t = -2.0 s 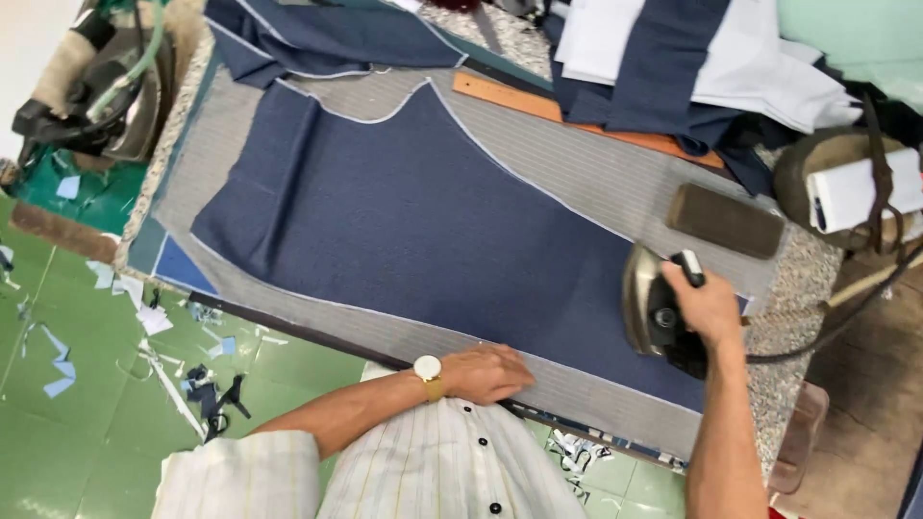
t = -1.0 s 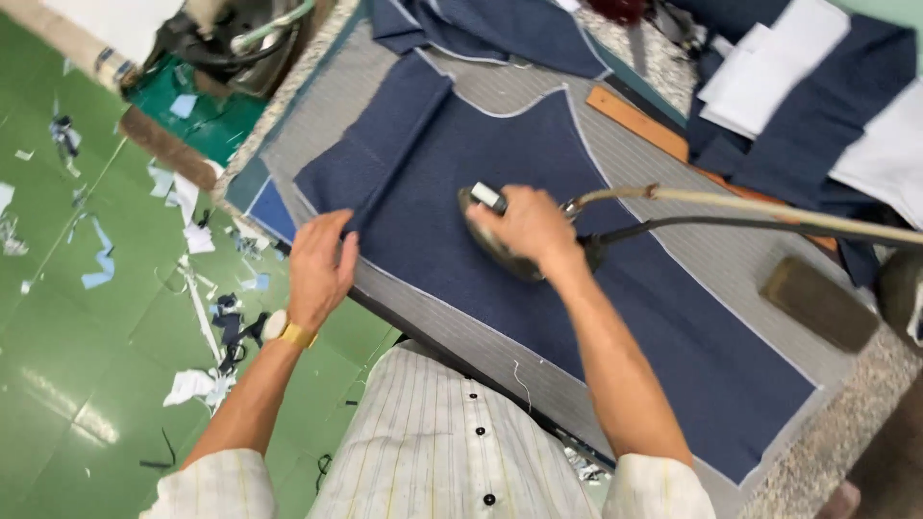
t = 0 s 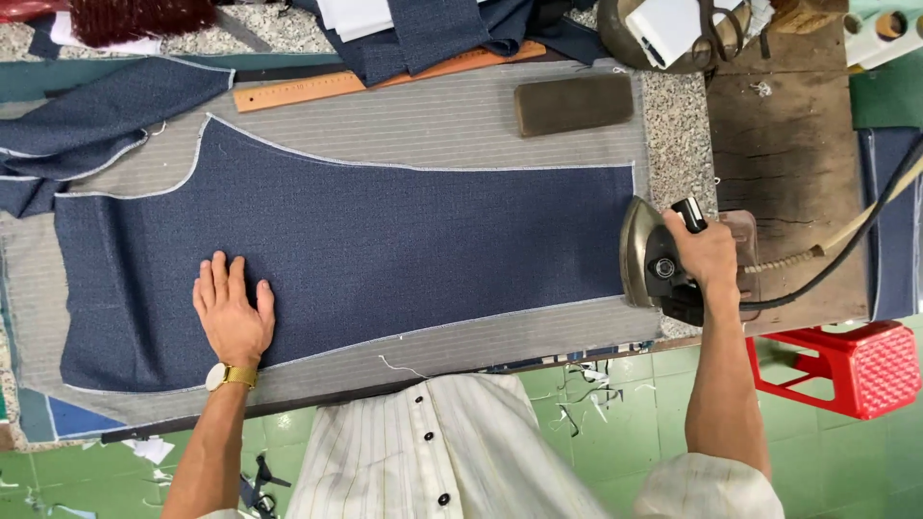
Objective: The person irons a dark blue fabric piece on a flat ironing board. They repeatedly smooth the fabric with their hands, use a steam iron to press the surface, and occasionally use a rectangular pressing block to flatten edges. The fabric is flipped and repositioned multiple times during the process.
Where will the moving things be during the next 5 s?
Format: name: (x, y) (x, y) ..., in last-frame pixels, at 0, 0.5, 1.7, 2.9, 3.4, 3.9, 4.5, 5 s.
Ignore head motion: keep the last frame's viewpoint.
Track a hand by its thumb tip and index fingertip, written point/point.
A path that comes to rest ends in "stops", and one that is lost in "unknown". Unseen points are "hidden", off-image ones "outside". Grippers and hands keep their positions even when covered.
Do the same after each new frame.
steam iron with black handle: (660, 259) (483, 262) (544, 206) (416, 311) (626, 248) (618, 253) (374, 320) (244, 365)
left hand: (265, 283)/(240, 259) (260, 284)/(236, 262) (259, 284)/(235, 260) (258, 290)/(233, 265) (265, 353)/(244, 330) (352, 404)/(334, 377) (173, 410)/(159, 393) (93, 398)/(82, 381)
right hand: (662, 214)/(680, 241) (436, 265)/(461, 258) (521, 166)/(543, 190) (370, 305)/(406, 298) (630, 197)/(649, 218) (617, 211)/(644, 231) (333, 307)/(373, 298) (176, 413)/(223, 379)

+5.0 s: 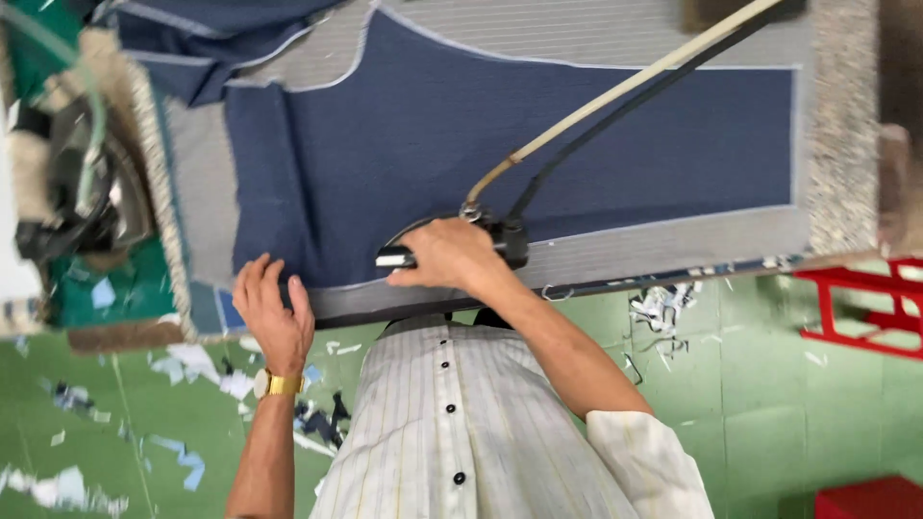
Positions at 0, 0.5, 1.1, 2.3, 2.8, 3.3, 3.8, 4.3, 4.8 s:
steam iron with black handle: (444, 247) (598, 213) (796, 168) (535, 185) (392, 86) (426, 90) (695, 119) (808, 123) (751, 129)
left hand: (295, 277)/(283, 260) (380, 233)/(361, 207) (380, 233)/(362, 206) (371, 235)/(350, 207) (370, 234)/(348, 208) (369, 232)/(347, 204) (376, 232)/(356, 202) stops
right hand: (391, 286)/(416, 263) (557, 200)/(584, 196) (803, 111)/(824, 140) (489, 185)/(511, 168) (327, 77)/(376, 75) (370, 58)/(408, 65) (684, 60)/(700, 91) (832, 52)/(846, 95) (735, 82)/(756, 109)

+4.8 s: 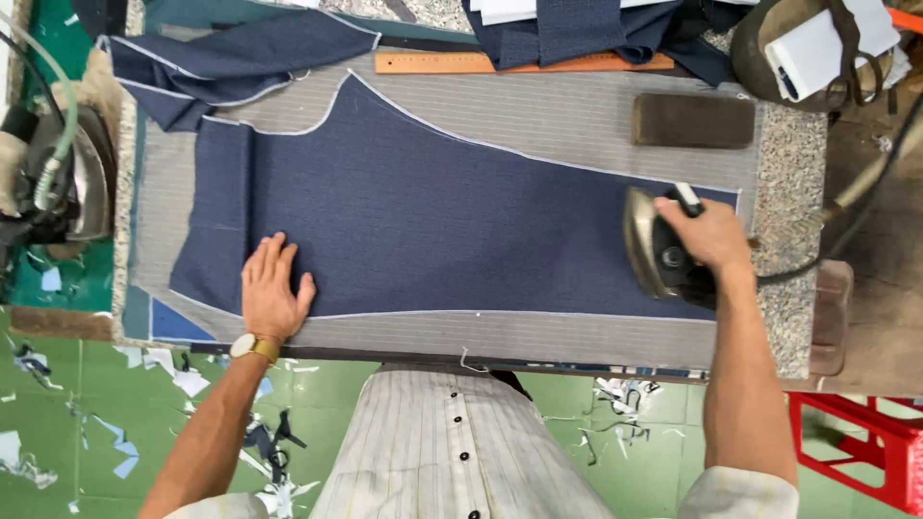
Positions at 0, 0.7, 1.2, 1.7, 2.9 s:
steam iron with black handle: (669, 248) (373, 291) (336, 274) (350, 307) (720, 283)
left hand: (309, 275)/(294, 247) (285, 280)/(283, 256) (198, 324)/(191, 310) (246, 304)/(244, 290) (373, 273)/(364, 263)
right hand: (656, 203)/(679, 230) (313, 294)/(348, 287) (274, 281)/(316, 270) (285, 322)/(319, 311) (696, 258)/(719, 273)

